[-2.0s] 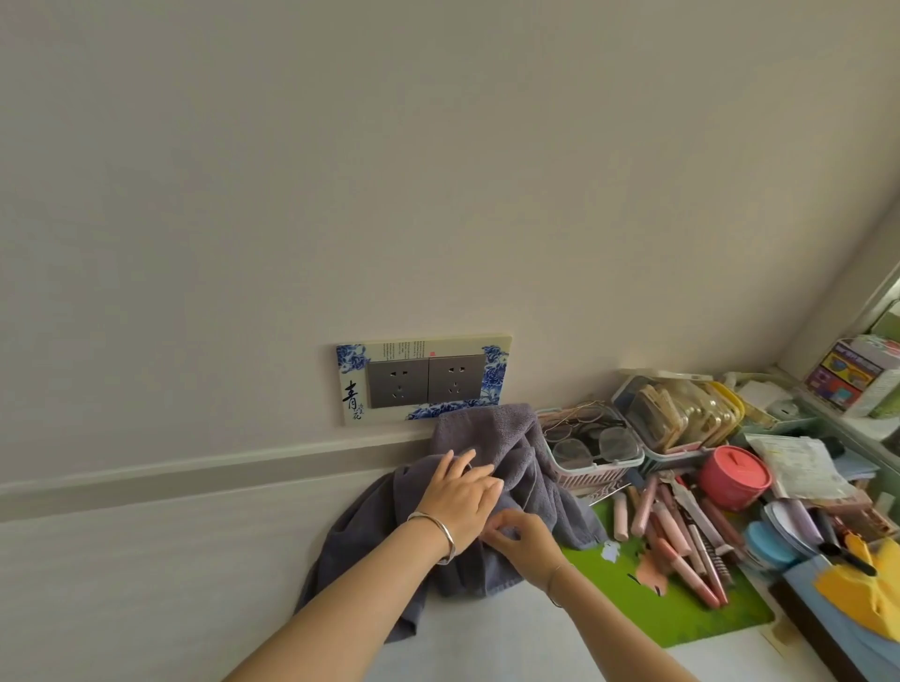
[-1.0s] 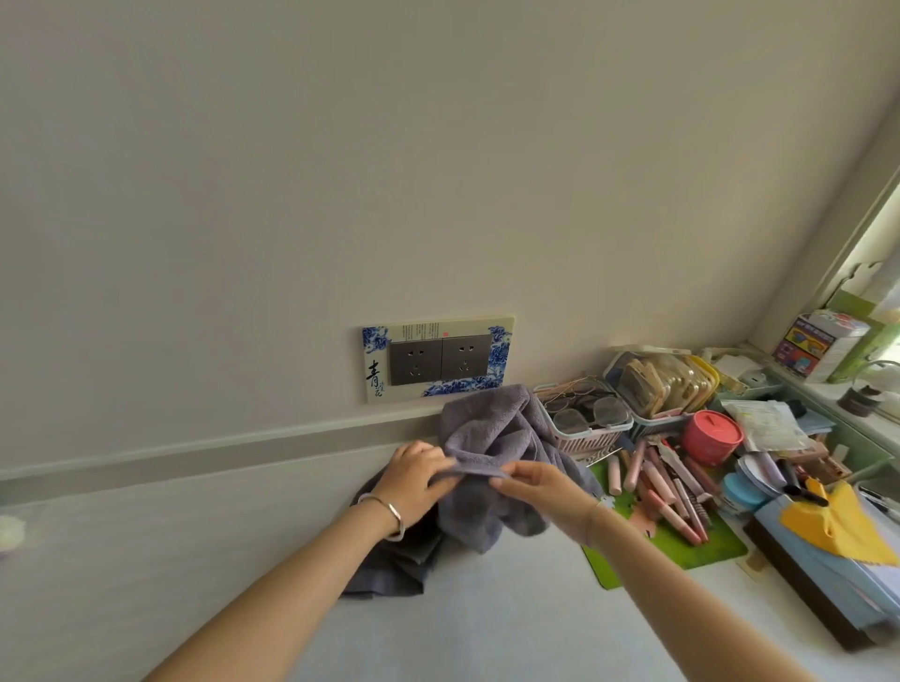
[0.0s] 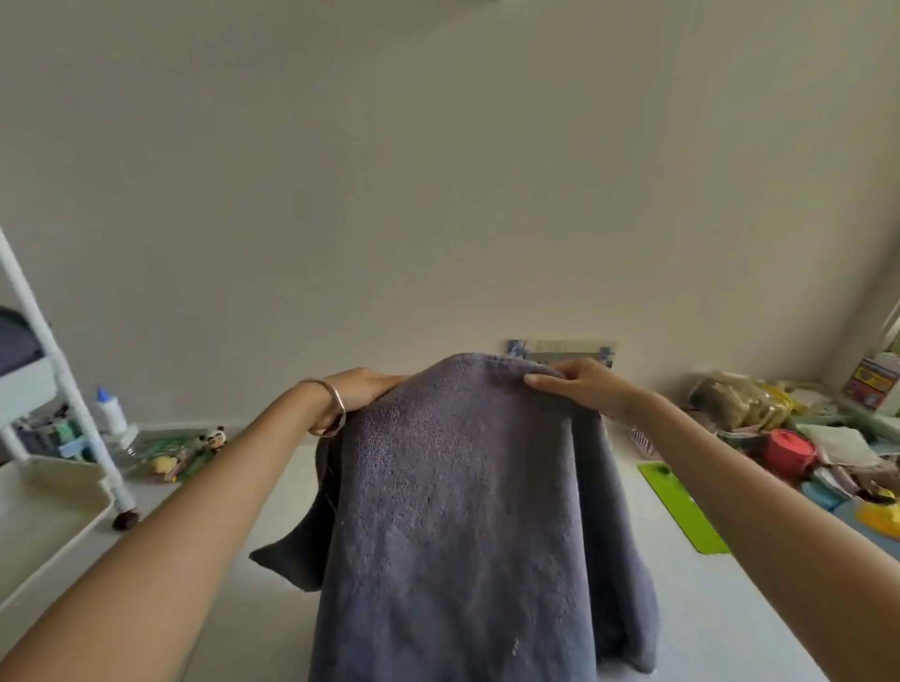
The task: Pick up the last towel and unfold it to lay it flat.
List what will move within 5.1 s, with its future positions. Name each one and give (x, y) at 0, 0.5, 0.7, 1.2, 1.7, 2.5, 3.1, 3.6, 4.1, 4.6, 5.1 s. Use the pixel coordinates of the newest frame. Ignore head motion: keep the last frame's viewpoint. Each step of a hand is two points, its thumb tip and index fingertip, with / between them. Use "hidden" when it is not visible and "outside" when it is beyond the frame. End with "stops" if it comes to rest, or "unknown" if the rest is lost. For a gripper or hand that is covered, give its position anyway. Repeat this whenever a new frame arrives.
gray-purple towel: (471, 520) (444, 626) (444, 626) (429, 616) (452, 601) (563, 524) (501, 590) (521, 607) (526, 619) (526, 619) (501, 604)
left hand: (420, 375)/(418, 397) (389, 475)/(392, 469) (475, 490)/(475, 491) (580, 526)/(569, 546) (603, 496)/(583, 529) (593, 408)/(597, 416) (602, 536)/(586, 510) (642, 548)/(629, 519) (503, 536)/(493, 506) (280, 554)/(257, 552) (239, 567)/(251, 601)
right hand: (524, 378)/(531, 398) (501, 472)/(501, 470) (553, 495)/(554, 493) (586, 550)/(587, 539) (622, 493)/(634, 502) (708, 426)/(676, 433) (681, 532)/(701, 531) (760, 565)/(770, 568) (578, 524)/(580, 510) (341, 552)/(351, 543) (267, 614)/(284, 630)

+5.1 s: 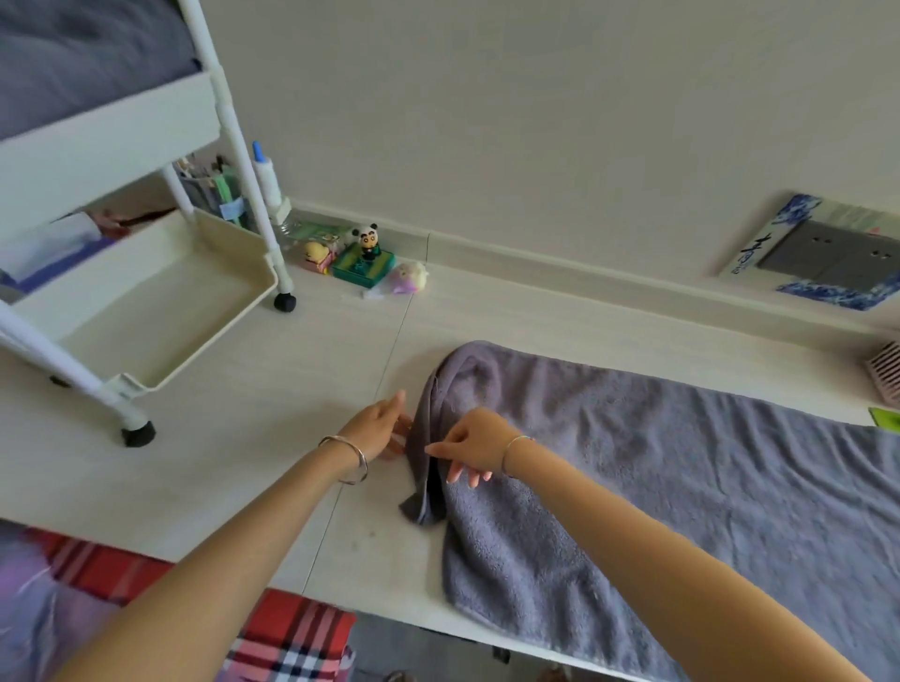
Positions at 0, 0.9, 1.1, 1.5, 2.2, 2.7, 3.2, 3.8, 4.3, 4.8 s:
gray-purple towel: (661, 506) (615, 491) (588, 492) (587, 483) (545, 468) (551, 494) (551, 494) (598, 510) (644, 525) (668, 532)
left hand: (404, 389)/(412, 424) (425, 290)/(440, 310) (342, 243)/(349, 257) (404, 422)/(392, 394) (362, 377)/(361, 341) (409, 394)/(386, 360) (680, 439)/(660, 401) (812, 491)/(785, 450) (876, 516)/(807, 461) (887, 531)/(840, 487)
right hand: (432, 445)/(445, 464) (532, 250)/(524, 254) (480, 268)/(470, 261) (468, 400)/(475, 376) (466, 409)/(475, 377) (500, 436)/(510, 394) (766, 486)/(780, 454) outside outside outside

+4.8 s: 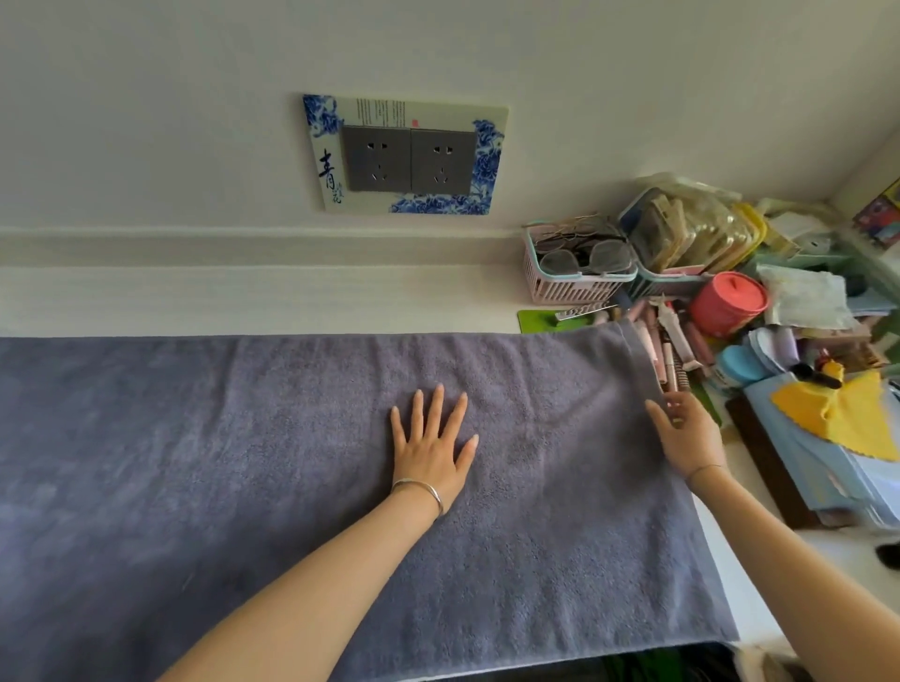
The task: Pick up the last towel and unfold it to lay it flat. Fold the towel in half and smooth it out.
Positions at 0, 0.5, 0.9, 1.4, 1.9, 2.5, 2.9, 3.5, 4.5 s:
gray-purple towel: (337, 499) (286, 506) (24, 532) outside outside (104, 517) (155, 522) (212, 496) (165, 473)
left hand: (475, 439)/(460, 403) (433, 434)/(418, 391) (136, 437)/(142, 403) outside (73, 506)/(97, 473) outside/(8, 507) outside outside outside
right hand: (646, 402)/(659, 399) (565, 379)/(564, 340) (167, 329)/(163, 292) (131, 442)/(166, 406) (304, 473)/(333, 434) outside (13, 459)/(19, 459) (191, 367)/(220, 365) outside/(20, 342)

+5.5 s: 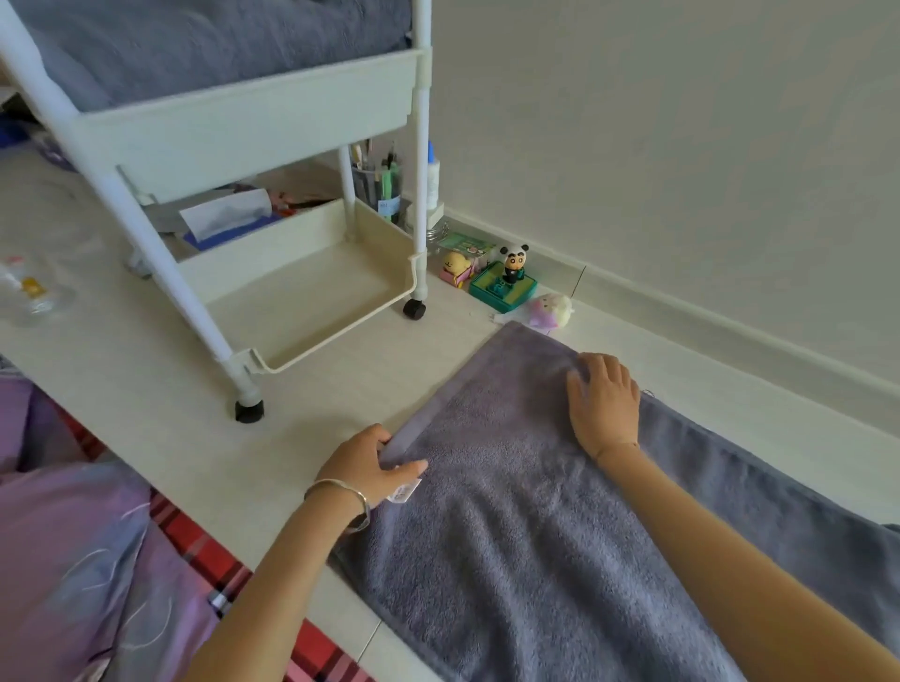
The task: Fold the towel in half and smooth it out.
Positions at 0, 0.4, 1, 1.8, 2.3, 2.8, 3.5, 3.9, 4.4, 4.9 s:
gray-purple towel: (584, 527) (624, 565) (624, 565) (620, 580) (609, 584) (628, 588) (700, 620) (750, 634) (788, 653) (715, 628)
left hand: (425, 459)/(395, 448) (412, 472)/(390, 416) (691, 638)/(648, 614) outside/(898, 569) outside outside/(875, 586) outside outside outside outside
right hand: (573, 376)/(578, 364) (575, 459)/(580, 441) (847, 655)/(841, 590) outside outside outside outside outside outside outside

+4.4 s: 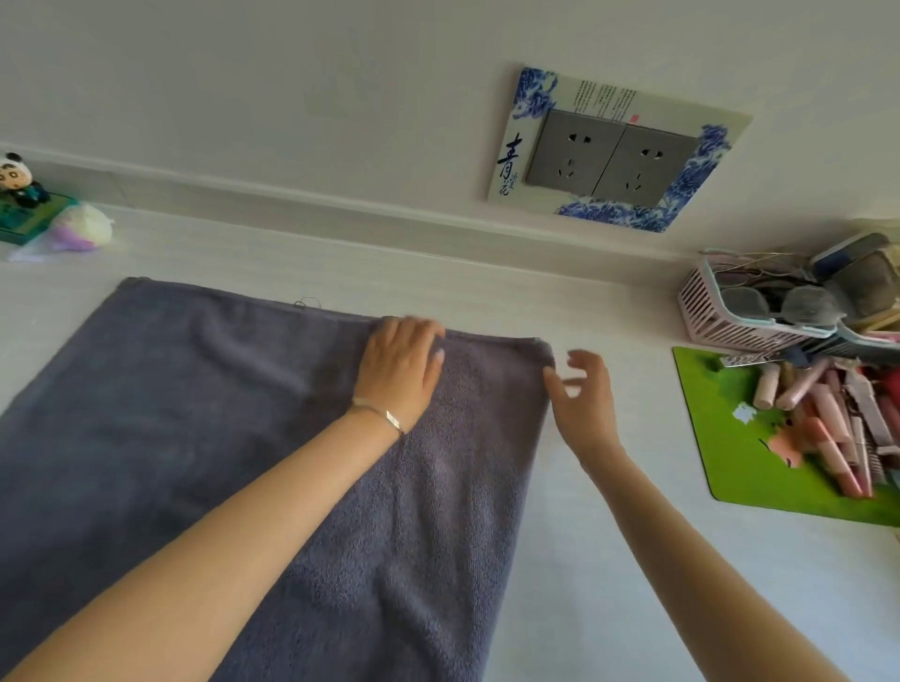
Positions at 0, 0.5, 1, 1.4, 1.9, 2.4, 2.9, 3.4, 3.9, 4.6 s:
gray-purple towel: (281, 471) (228, 482) (199, 495) (210, 490) (199, 506) (233, 504) (289, 469) stops
left hand: (436, 349)/(434, 344) (424, 552)/(405, 458) (351, 580)/(368, 527) (352, 586)/(362, 548) (357, 596)/(372, 538) (356, 582)/(366, 517) (283, 436)/(281, 385) (337, 363)/(339, 323) (355, 341)/(359, 300) (178, 386)/(192, 341)
right hand: (546, 370)/(565, 354) (459, 484)/(431, 484) (441, 673)/outside outside outside/(463, 671) outside/(503, 676) (524, 576)/(573, 535) (465, 415)/(491, 382) (453, 358)/(476, 328) (277, 421)/(296, 379)

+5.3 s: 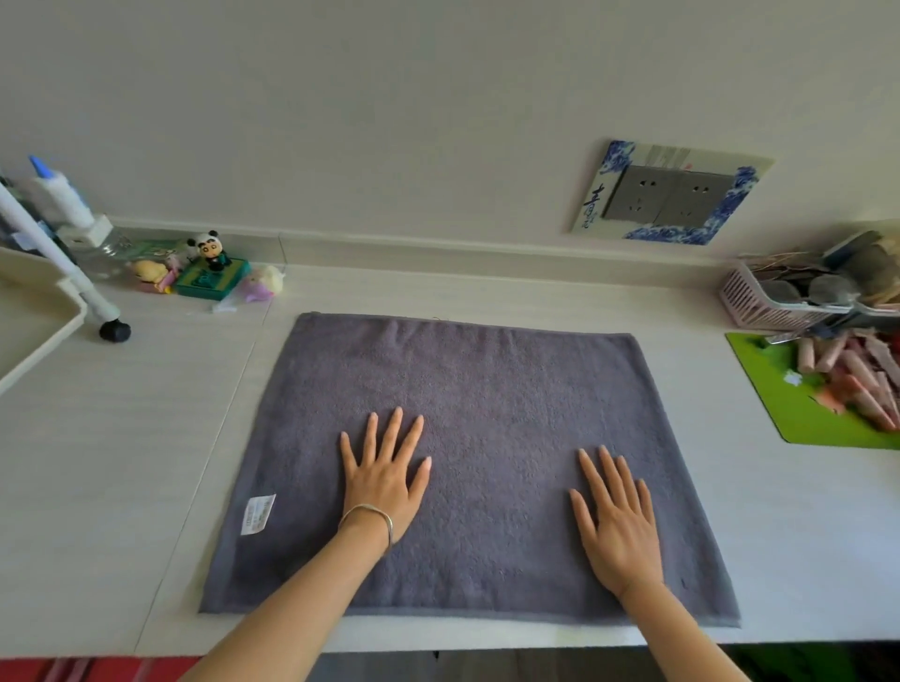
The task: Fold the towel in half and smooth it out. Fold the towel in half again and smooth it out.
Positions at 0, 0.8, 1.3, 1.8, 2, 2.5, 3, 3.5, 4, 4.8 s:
gray-purple towel: (467, 457) (462, 461) (370, 460) (410, 453) (468, 455) (477, 453) (477, 453) (477, 453) (484, 414) (481, 405)
left hand: (424, 460)/(412, 441) (487, 481)/(478, 431) (233, 425)/(287, 420) (313, 425)/(333, 434) (382, 430)/(388, 437) (434, 492)/(434, 453) (440, 455)/(429, 438) (458, 377)/(448, 347) (462, 323)/(447, 295) (479, 551)/(485, 470)
right hand: (575, 493)/(585, 450) (652, 446)/(639, 423) (307, 393)/(301, 338) (419, 447)/(420, 405) (481, 452)/(478, 410) (463, 483)/(462, 441) (569, 489)/(573, 437) (487, 392)/(489, 360) (524, 324)/(526, 299) (522, 548)/(503, 484)

